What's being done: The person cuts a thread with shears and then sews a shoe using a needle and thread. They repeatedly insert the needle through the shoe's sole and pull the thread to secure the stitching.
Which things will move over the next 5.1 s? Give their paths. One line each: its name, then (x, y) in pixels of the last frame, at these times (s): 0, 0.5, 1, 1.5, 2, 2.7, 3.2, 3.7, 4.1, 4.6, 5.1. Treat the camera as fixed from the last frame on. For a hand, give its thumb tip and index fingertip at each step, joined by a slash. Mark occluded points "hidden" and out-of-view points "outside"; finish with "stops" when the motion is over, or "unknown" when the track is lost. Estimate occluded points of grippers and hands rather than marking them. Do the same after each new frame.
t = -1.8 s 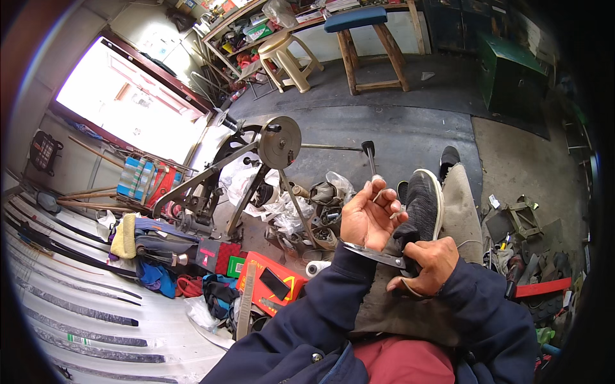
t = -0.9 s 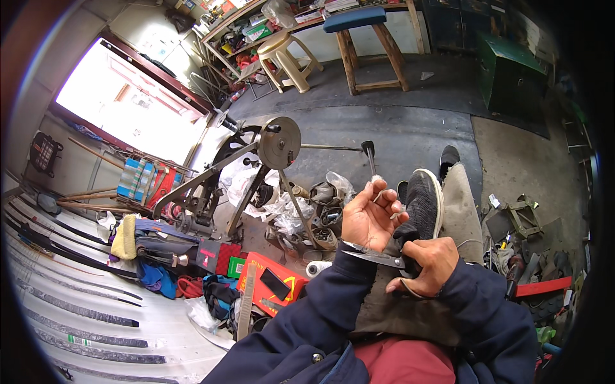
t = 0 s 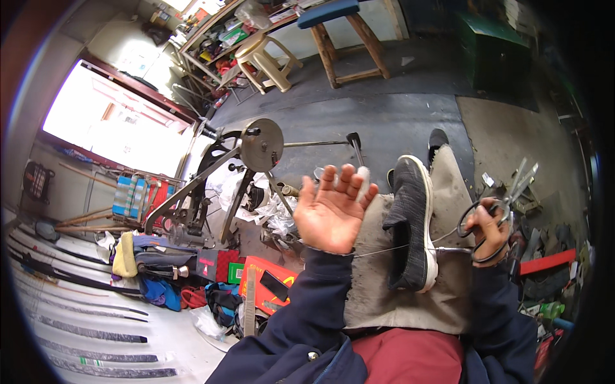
large metal shears: (505, 203) (381, 253) (378, 247) (367, 250) (394, 244) (362, 288) (361, 289) (362, 288) (360, 288) (367, 276) (459, 184)
left hand: (305, 177)/(330, 169) (250, 185)/(269, 167) (352, 195)/(361, 194) (345, 236)/(357, 233) (300, 231)/(321, 227) (272, 233)/(289, 227) stops
right hand: (482, 208)/(482, 199) (354, 286)/(364, 254) (359, 278)/(368, 257) (354, 282)/(360, 266) (372, 276)/(387, 257) (363, 309)/(372, 276) (363, 311)/(373, 279) (363, 310)/(377, 279) (360, 311)/(373, 279) (360, 301)/(380, 276) (458, 186)/(431, 187)

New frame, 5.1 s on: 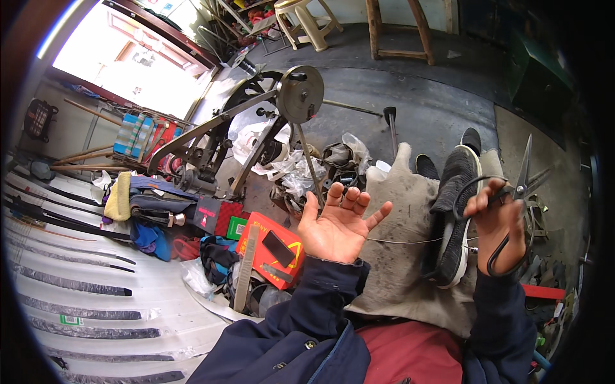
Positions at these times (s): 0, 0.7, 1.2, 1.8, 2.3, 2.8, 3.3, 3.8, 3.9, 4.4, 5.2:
large metal shears: (518, 191) (427, 241) (426, 258) (414, 242) (422, 229) stops
left hand: (310, 192)/(336, 186) (415, 202)/(421, 187) (411, 217)/(413, 206) (400, 201)/(398, 197) stops
right hand: (518, 193)/(490, 184) (402, 258)/(417, 246) (400, 290)/(432, 261) (395, 266)/(430, 245) (403, 252)/(441, 237) (404, 244)/(437, 226) (401, 242)/(436, 225) (403, 246)/(437, 225) (401, 247)/(436, 225) (402, 244)/(437, 228) (402, 249)/(438, 230)

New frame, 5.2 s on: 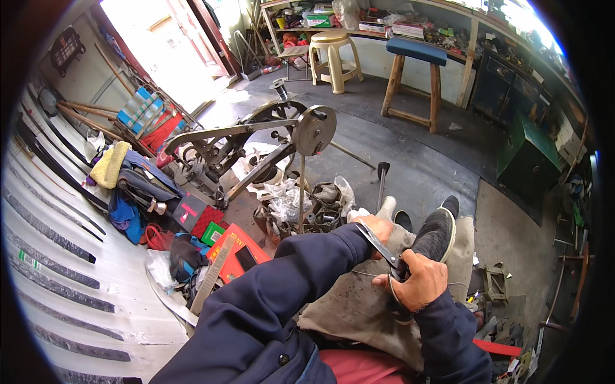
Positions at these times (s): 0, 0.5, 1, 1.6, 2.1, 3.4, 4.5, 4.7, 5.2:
large metal shears: (394, 263) (401, 261) (394, 261) (395, 261) (396, 262) (394, 264) (393, 260) (407, 251) (391, 261)
right hand: (374, 281)/(407, 271) (379, 274)/(412, 268) (374, 282)/(408, 271) (378, 280)/(410, 272) (377, 282)/(411, 268) (374, 284)/(409, 272) (375, 276)/(407, 270) (385, 267)/(417, 263) (368, 280)/(405, 270)

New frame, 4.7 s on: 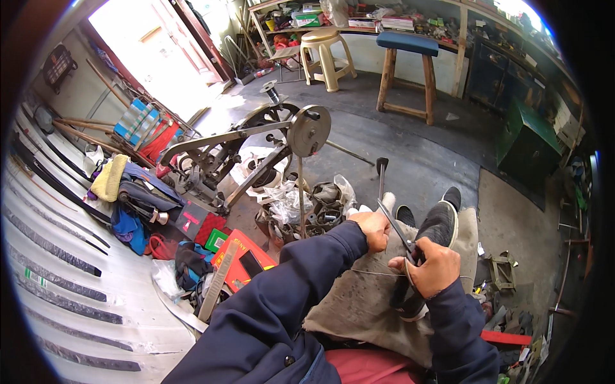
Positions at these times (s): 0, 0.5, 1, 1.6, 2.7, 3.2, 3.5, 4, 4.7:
large metal shears: (408, 248) (393, 258) (393, 257) (419, 241) (394, 255) (419, 238) (421, 246) (387, 264) (383, 263)
right hand: (387, 264)/(419, 258) (371, 279)/(408, 266) (371, 275)/(409, 268) (396, 261)/(428, 252) (375, 276)/(411, 265) (398, 254)/(429, 248) (401, 264)/(427, 256) (367, 285)/(402, 270) (365, 280)/(400, 271)

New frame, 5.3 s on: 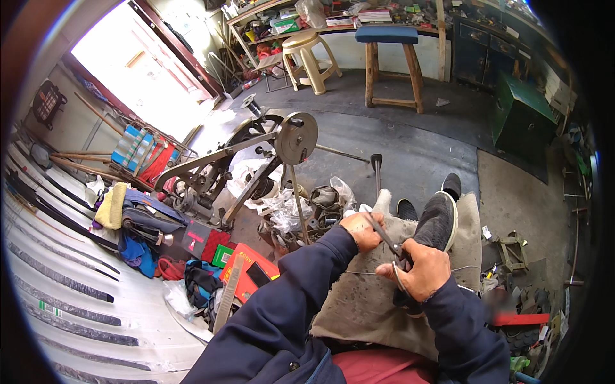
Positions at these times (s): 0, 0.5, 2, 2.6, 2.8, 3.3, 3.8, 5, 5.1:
large metal shears: (395, 250) (384, 257) (423, 234) (353, 273) (361, 268) (357, 272) (364, 265) (343, 255) (342, 256)
left hand: (382, 236)/(378, 232) (380, 237)/(377, 233) (327, 171)/(338, 173) (315, 155)/(330, 157) (320, 160)/(333, 162) (315, 163)/(327, 165) (327, 175)/(334, 176) (339, 228)/(351, 240) (333, 227)/(349, 243)
right hand: (375, 272)/(409, 262) (366, 281)/(403, 262) (404, 247)/(406, 255) (328, 297)/(339, 279) (335, 286)/(345, 273) (333, 288)/(343, 273) (341, 278)/(349, 265) (333, 269)/(351, 256) (333, 271)/(351, 256)

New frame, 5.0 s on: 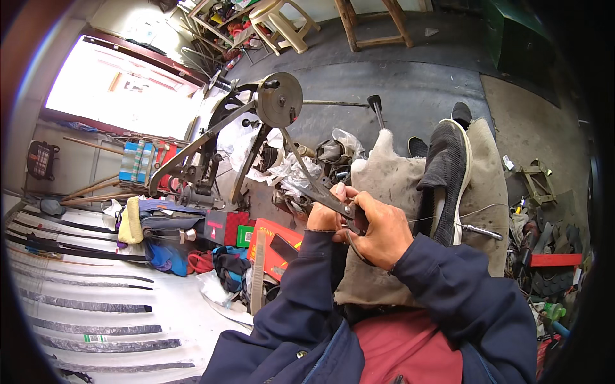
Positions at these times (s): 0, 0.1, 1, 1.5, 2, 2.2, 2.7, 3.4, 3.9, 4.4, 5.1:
large metal shears: (347, 211) (346, 213) (344, 230) (338, 229) (371, 208) (355, 240) (338, 239) stops
left hand: (339, 183)/(356, 192) (334, 182)/(356, 196) (260, 164)/(289, 159) (274, 163)/(300, 159) (256, 160)/(274, 159) (232, 158)/(246, 153) (248, 167)/(262, 160) (249, 173)/(261, 167) (257, 175)/(268, 168) (252, 179)/(265, 169) (254, 179)/(265, 170)
right hand: (340, 229)/(356, 212) (340, 231)/(356, 211) (330, 250)/(338, 235) (330, 245)/(337, 226) (345, 228)/(358, 219) (336, 263)/(361, 239) (326, 265)/(351, 234) (325, 258)/(351, 234) (323, 259)/(351, 232) (323, 261)/(353, 235) (322, 260)/(353, 238)

